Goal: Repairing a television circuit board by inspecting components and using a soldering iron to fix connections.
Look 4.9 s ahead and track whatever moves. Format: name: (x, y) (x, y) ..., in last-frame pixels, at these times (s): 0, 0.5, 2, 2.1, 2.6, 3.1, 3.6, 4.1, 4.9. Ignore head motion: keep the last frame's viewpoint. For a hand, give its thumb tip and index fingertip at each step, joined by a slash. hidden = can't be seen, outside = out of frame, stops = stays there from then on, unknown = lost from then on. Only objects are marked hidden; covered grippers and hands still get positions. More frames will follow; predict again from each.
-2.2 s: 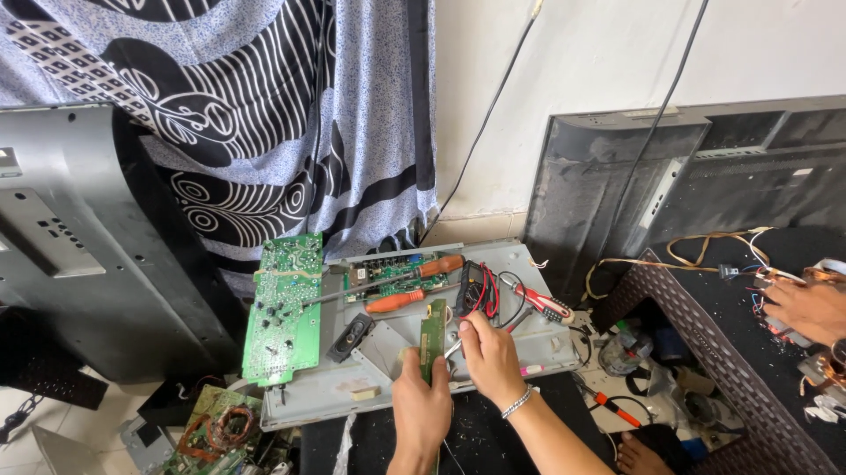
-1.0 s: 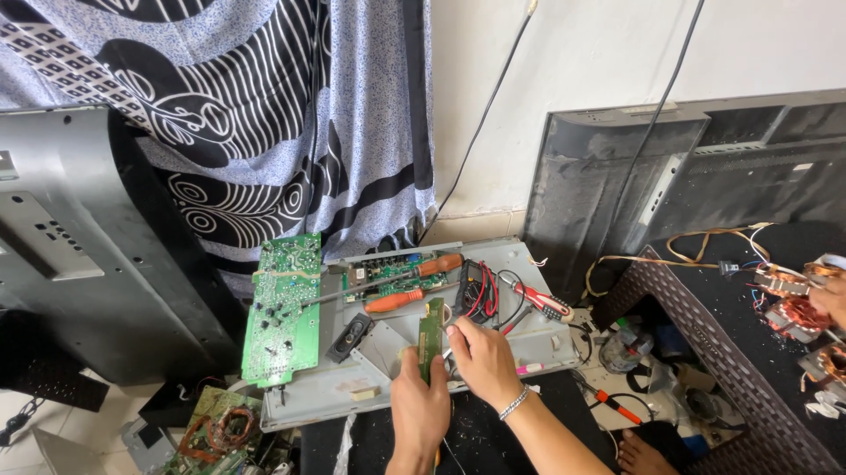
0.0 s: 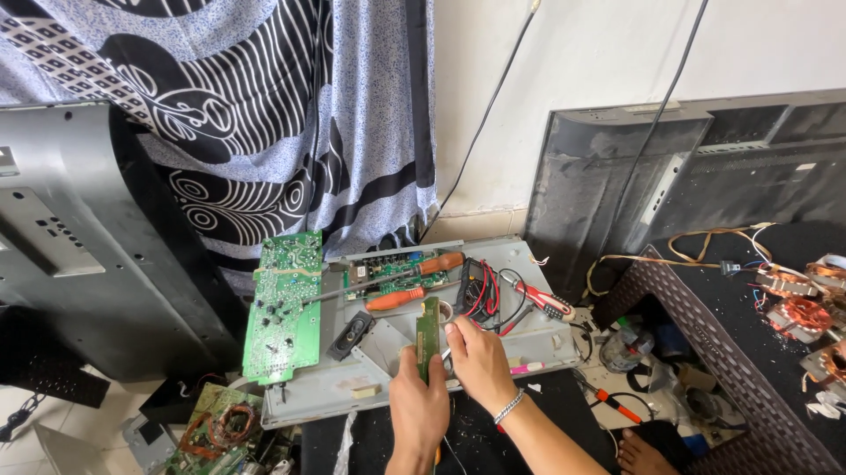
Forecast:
left hand: (436, 362)/(433, 360) (433, 363)/(433, 362) (437, 361)/(431, 364) (435, 362)/(430, 362) (435, 353)/(437, 374) (448, 362)/(446, 383) (448, 364)/(450, 385) stops
right hand: (451, 329)/(456, 340) (447, 332)/(450, 341) (453, 325)/(457, 332) (458, 322)/(459, 328) (459, 330)/(458, 328) (465, 314)/(468, 313) (459, 313)/(464, 314) stops

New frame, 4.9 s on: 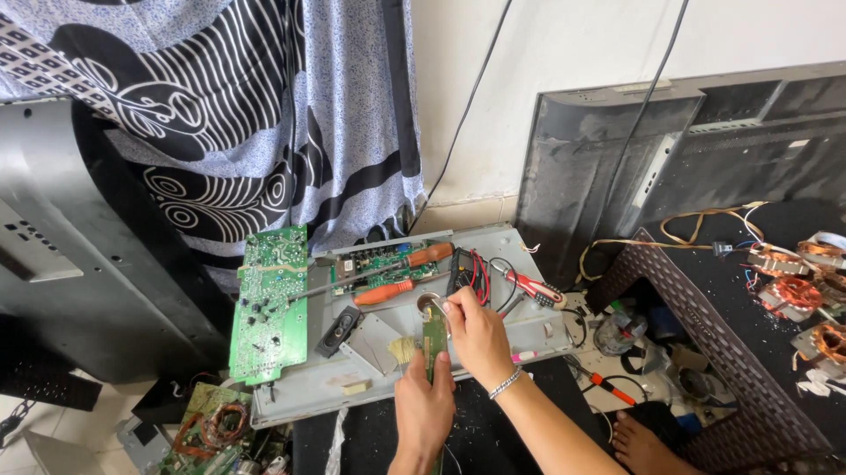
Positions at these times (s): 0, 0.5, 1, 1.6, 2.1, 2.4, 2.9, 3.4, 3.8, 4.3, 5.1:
red utility knife: (448, 307) (441, 313) (444, 320) (464, 379) (463, 362) (444, 321) (434, 325) (435, 323) (433, 322) (473, 391) (558, 403)
left hand: (443, 358)/(446, 381) (440, 355)/(443, 380) (438, 355)/(443, 381) (434, 352)/(438, 372) (435, 353)/(439, 376) (436, 353)/(439, 373) (436, 354)/(441, 380) (433, 353)/(438, 378) (434, 353)/(438, 377) (433, 354)/(436, 374) (432, 352)/(430, 369)
right hand: (449, 308)/(453, 309) (445, 313)/(450, 315) (445, 319)/(450, 321) (442, 330)/(447, 332) (444, 324)/(449, 323) (442, 323)/(447, 323) (440, 321)/(446, 320) (436, 326)/(444, 327) (439, 321)/(446, 323) (440, 326)/(444, 330) (532, 335)/(521, 342)

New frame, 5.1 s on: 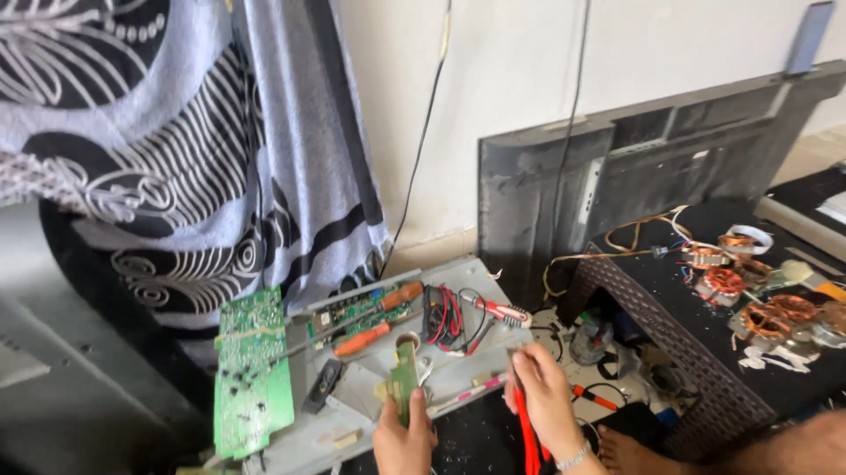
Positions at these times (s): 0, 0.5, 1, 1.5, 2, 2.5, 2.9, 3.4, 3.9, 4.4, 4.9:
long narrow green circuit board: (403, 400) (403, 393) (400, 393) (384, 397) (384, 411) (385, 411) (385, 403) (383, 420) (382, 420) (380, 418) (375, 416)
red utility knife: (524, 416) (525, 447) (491, 429) (461, 403) (440, 447) (440, 447) (440, 447) (440, 447) (440, 447) (440, 447) (433, 453)
orange-handled paintbrush: (383, 393) (383, 393) (383, 393) (383, 393) (409, 444) (431, 388) (432, 409) (408, 375) (429, 436) stops
left hand: (417, 389)/(418, 407) (413, 382)/(425, 403) (390, 376)/(412, 402) (378, 370)/(396, 387) (374, 383)/(384, 387) (378, 383)/(391, 391) (388, 384)/(397, 396) (377, 381)/(388, 393) stops
right hand: (509, 359)/(501, 368) (540, 389)/(531, 389) (470, 402)/(473, 395) (446, 385)/(447, 381) (423, 440)/(407, 416) (435, 415)/(424, 392) (455, 407)/(441, 389) (442, 385)/(437, 371) outside/(433, 460) (428, 446)/(429, 444) (477, 448)/(473, 424)

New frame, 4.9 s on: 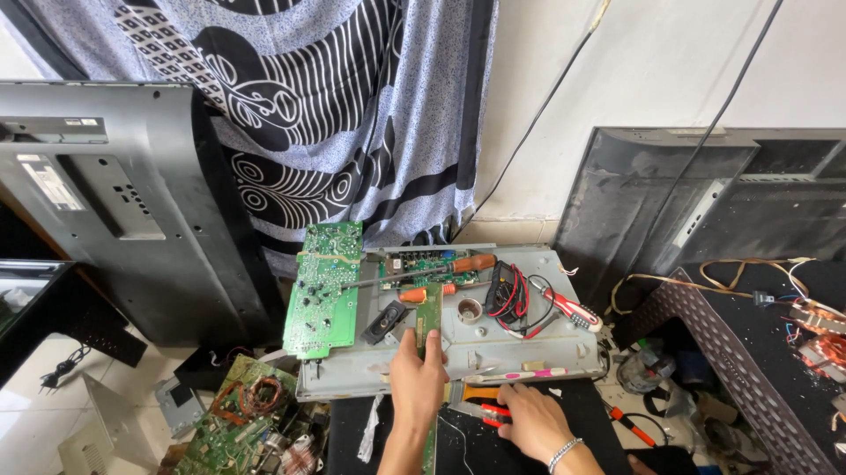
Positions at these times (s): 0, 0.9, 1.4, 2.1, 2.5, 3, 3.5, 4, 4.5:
long narrow green circuit board: (426, 369) (432, 370) (448, 367) (448, 362) (448, 362) (458, 369) (478, 360) stops
red utility knife: (492, 413) (473, 309) (508, 261) (543, 323) (537, 301) (564, 332) (613, 314) (635, 258) (608, 271)
left hand: (433, 334)/(439, 349) (442, 339)/(437, 337) (461, 338)/(457, 334) (462, 344)/(458, 339) (460, 344)/(457, 339) (441, 331)/(455, 326) (456, 355)/(473, 374) (486, 381)/(496, 380) (488, 377)/(496, 379)
right hand: (506, 431)/(508, 408) (475, 341)/(474, 330) (486, 325)/(486, 311) (478, 329)/(475, 327) (483, 330)/(487, 338) (465, 356)/(472, 360) (494, 329)/(498, 332) (514, 318)/(520, 288) (512, 317)/(514, 296)

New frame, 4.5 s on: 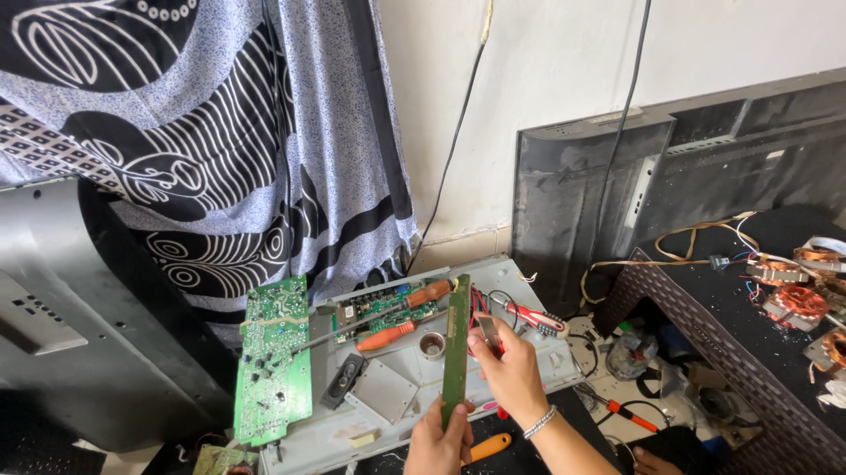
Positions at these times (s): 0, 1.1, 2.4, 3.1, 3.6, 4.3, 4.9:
long narrow green circuit board: (453, 395) (435, 381) (423, 375) (445, 369) (461, 375) (452, 377) (406, 361)
red utility knife: (494, 346) (477, 375) (467, 403) (493, 371) (487, 366) (479, 355) (522, 337)
left hand: (460, 410)/(470, 408) (440, 398)/(447, 397) (421, 385)/(434, 395) (451, 406)/(448, 398) (458, 413)/(453, 402) (449, 411)/(448, 398) (403, 386)/(413, 378)
right hand: (469, 344)/(467, 320) (468, 344)/(462, 347) (436, 382)/(440, 389) (465, 349)/(467, 338) (461, 350)/(464, 350) (458, 354)/(461, 348) (505, 319)/(515, 320)

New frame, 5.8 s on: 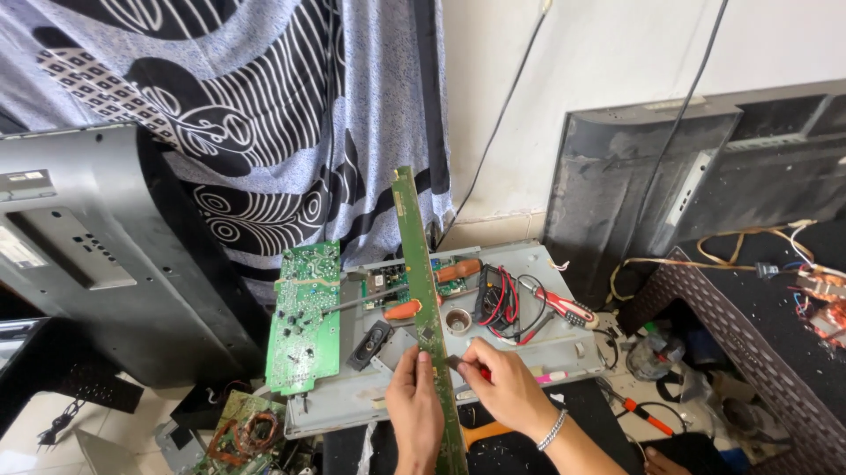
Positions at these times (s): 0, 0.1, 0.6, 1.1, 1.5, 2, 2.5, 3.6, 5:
long narrow green circuit board: (431, 340) (434, 337) (456, 343) (473, 331) (473, 328) (470, 339) (467, 346) (462, 348) (457, 342)
red utility knife: (482, 373) (481, 368) (496, 388) (499, 385) (514, 349) (510, 356) (510, 360) (528, 356) (528, 364)
left hand: (427, 357)/(426, 347) (427, 357)/(426, 349) (446, 367)/(456, 350) (469, 385)/(471, 360) (466, 382)/(466, 358) (465, 382)/(463, 359) (461, 383)/(462, 361) (456, 383)/(455, 361) (453, 380)/(448, 358)
right hand: (461, 368)/(469, 372) (462, 364)/(471, 369) (470, 354)/(465, 341) (481, 343)/(477, 330) (500, 333)/(505, 320) (483, 340)/(488, 334) (477, 344)/(481, 337) (474, 342)/(478, 337) (468, 352)/(472, 355)

